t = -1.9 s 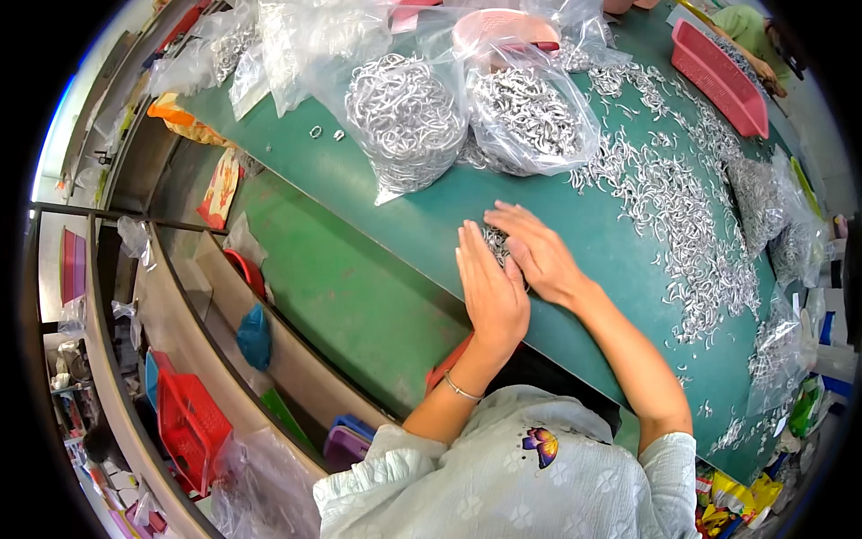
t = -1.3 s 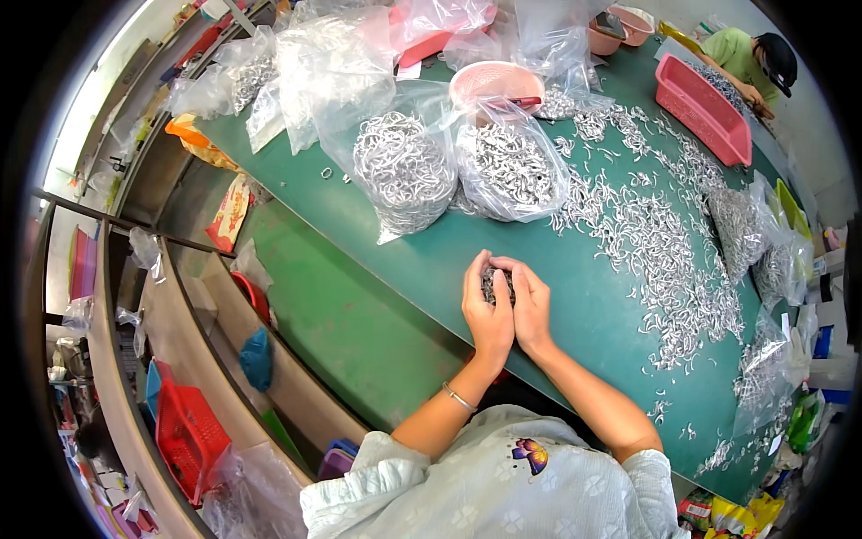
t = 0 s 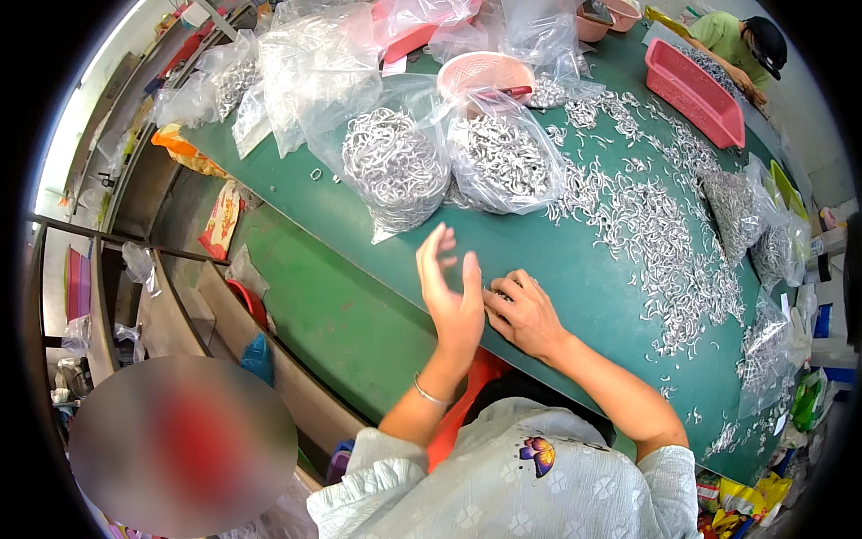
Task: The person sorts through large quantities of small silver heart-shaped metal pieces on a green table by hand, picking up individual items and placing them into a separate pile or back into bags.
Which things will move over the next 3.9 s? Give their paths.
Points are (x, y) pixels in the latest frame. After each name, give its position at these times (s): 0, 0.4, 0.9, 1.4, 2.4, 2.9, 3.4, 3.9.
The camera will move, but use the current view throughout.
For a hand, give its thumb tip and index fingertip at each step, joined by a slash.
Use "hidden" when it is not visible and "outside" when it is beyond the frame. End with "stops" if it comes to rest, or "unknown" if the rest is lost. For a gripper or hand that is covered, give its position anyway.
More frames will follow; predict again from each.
handful of silver metal pieces: (501, 298) (525, 300) (577, 212) (502, 149) hidden hidden hidden hidden
small bunch of silver metal pieces: hidden hidden (533, 310) (533, 310) (508, 327) (500, 282) (484, 200) hidden
left hand: (471, 258)/(441, 225) (483, 178)/(471, 172) (467, 178)/(466, 180) (470, 170)/(467, 172) (501, 326)/(538, 365) (504, 356)/(519, 368) (477, 147)/(500, 170) (475, 146)/(460, 110)
right hand: (490, 310)/(484, 298) (510, 294)/(505, 281) (577, 171)/(559, 167) (499, 135)/(489, 130) (502, 354)/(489, 322) (490, 414)/(477, 396) (548, 169)/(569, 137) (547, 126)/(545, 133)

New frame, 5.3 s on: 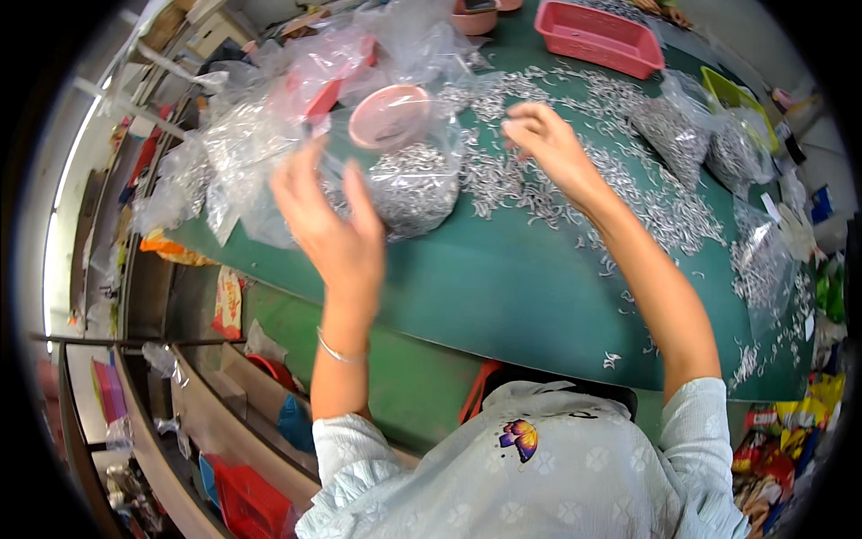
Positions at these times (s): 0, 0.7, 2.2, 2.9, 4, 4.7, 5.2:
small cluster of curved silver pieces: hidden hidden (544, 322) (566, 309) (468, 298) (478, 298) (478, 298)
left hand: (354, 161)/(332, 134) (520, 236)/(515, 201) (542, 325)/(547, 311) (574, 370)/(581, 335) (469, 300)/(473, 286) (612, 296)/(629, 269) (571, 266)/(580, 246)
right hand: (502, 127)/(505, 117) (624, 289)/(623, 261) (567, 363)/(577, 344) (598, 349)/(594, 330) (592, 352)/(592, 342) (626, 311)/(635, 280) (681, 297)/(685, 287)

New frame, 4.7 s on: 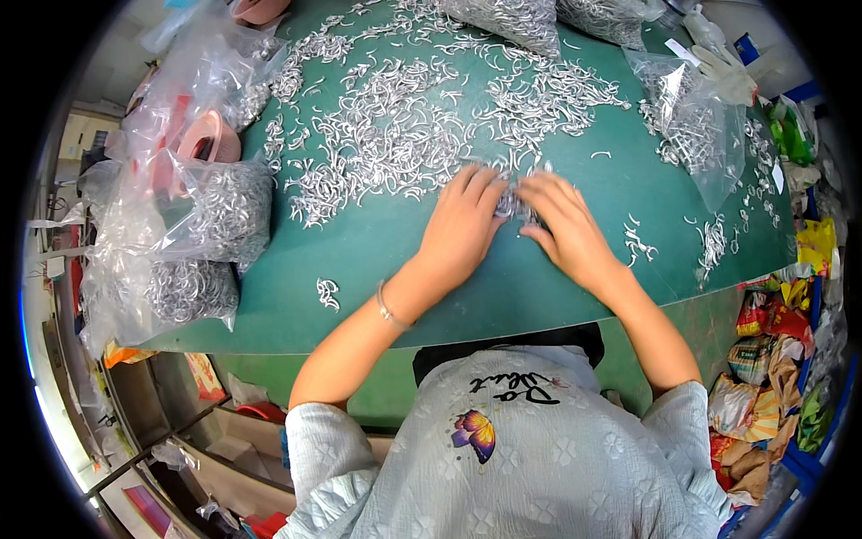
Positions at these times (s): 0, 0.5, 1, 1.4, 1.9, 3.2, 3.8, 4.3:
left hand: (500, 220)/(505, 182) (427, 208)/(427, 181) (440, 228)/(445, 202) (516, 285)/(521, 268) (503, 298)/(506, 287) (512, 304)/(523, 283) (518, 304)/(523, 272) (502, 321)/(508, 301)
right hand: (523, 232)/(517, 191) (592, 189)/(592, 176) (550, 212)/(556, 207) (534, 204)/(541, 199) (575, 200)/(580, 192) (524, 210)/(524, 203) (529, 233)/(521, 214) (477, 232)/(469, 217)

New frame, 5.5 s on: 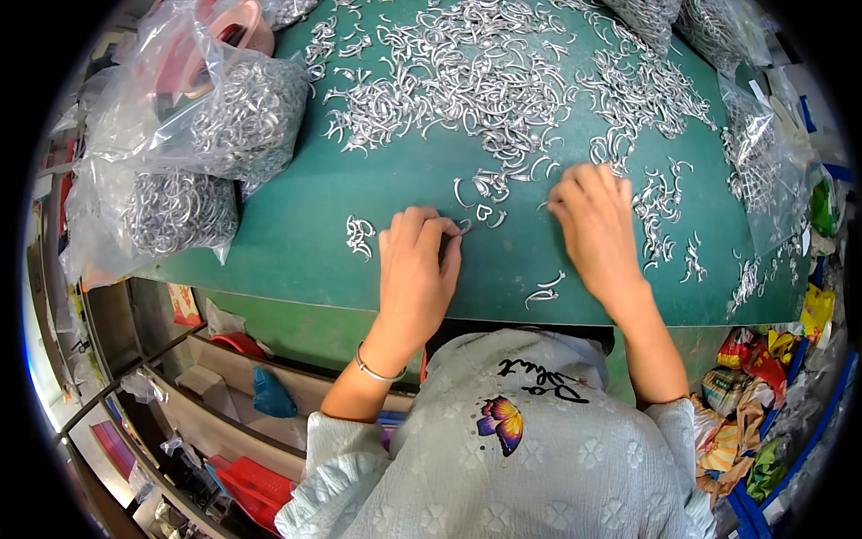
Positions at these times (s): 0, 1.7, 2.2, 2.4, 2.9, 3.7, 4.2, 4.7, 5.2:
left hand: (451, 242)/(451, 227) (442, 243)/(445, 224) (436, 249)/(435, 223) (459, 255)/(459, 219) (443, 254)/(452, 232) (493, 209)/(506, 172) (544, 253)/(551, 239) (528, 211)/(534, 188) (601, 261)/(619, 238)
right hand: (553, 208)/(558, 197) (583, 161)/(582, 146) (527, 172)/(529, 166) (476, 251)/(475, 239) (601, 192)/(593, 172) (589, 210)/(592, 202) (594, 266)/(600, 252) (643, 219)/(648, 214) (636, 248)/(642, 233)

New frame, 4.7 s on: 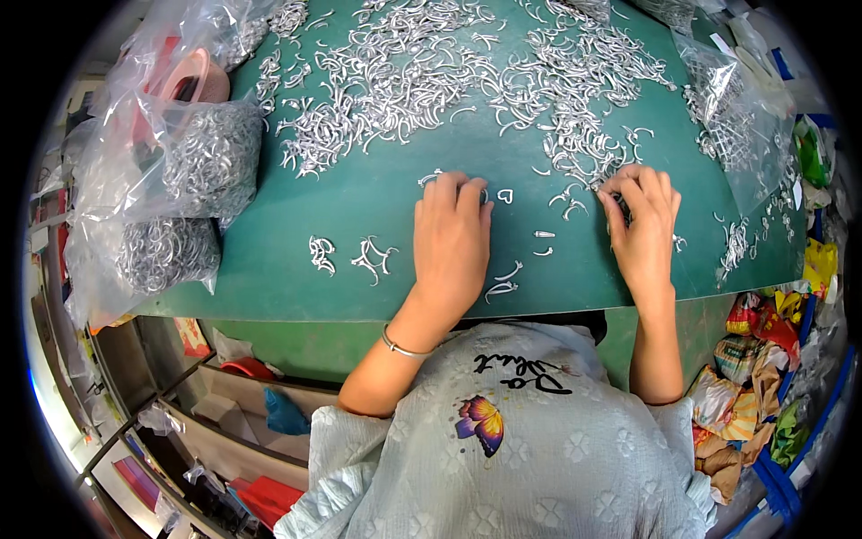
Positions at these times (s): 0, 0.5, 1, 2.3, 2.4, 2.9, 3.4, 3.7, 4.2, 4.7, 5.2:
left hand: (481, 206)/(481, 182) (565, 245)/(579, 219) (519, 245)/(525, 230) (577, 203)/(589, 183) (568, 220)/(580, 196) (578, 268)/(595, 241) (510, 265)/(522, 227) (517, 242)/(532, 225) (443, 249)/(438, 238) (599, 270)/(618, 249) (422, 192)/(423, 166)
right hand: (605, 195)/(610, 189) (601, 226)/(604, 209) (568, 252)/(570, 235) (618, 240)/(630, 222) (606, 259)/(616, 239) (592, 214)/(585, 180) (591, 249)/(599, 216) (553, 268)/(562, 247) (535, 241)/(546, 226) (603, 260)/(599, 244) (615, 223)/(632, 196)

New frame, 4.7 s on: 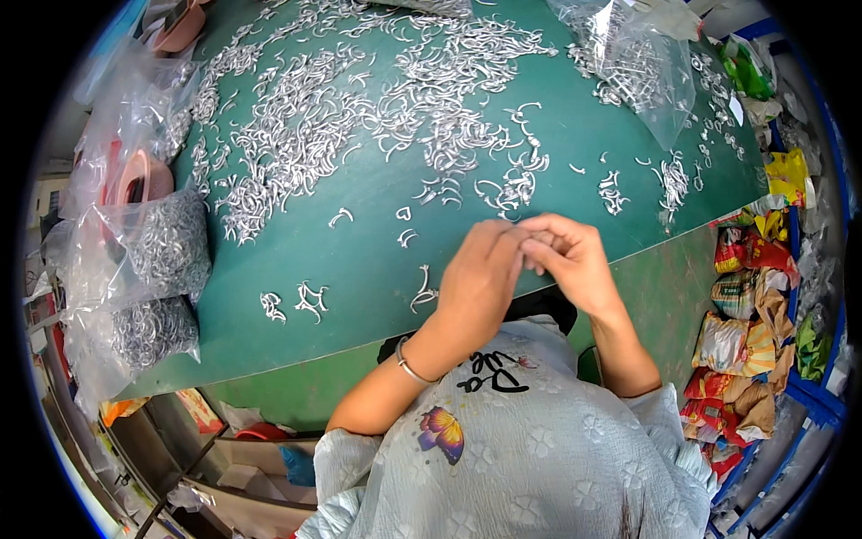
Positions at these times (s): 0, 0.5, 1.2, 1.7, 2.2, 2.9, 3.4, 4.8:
left hand: (518, 256)/(527, 229) (340, 233)/(333, 210) (369, 217)/(367, 205) (375, 267)/(372, 252) (380, 255)/(378, 244) (340, 238)/(334, 225) (353, 237)/(347, 224) (558, 225)/(560, 197)
right hand: (521, 245)/(513, 231) (526, 205)/(533, 174) (482, 209)/(471, 187) (464, 219)/(459, 212) (462, 211)/(457, 204) (435, 217)/(436, 213) (428, 224)/(428, 216) (572, 201)/(579, 167)

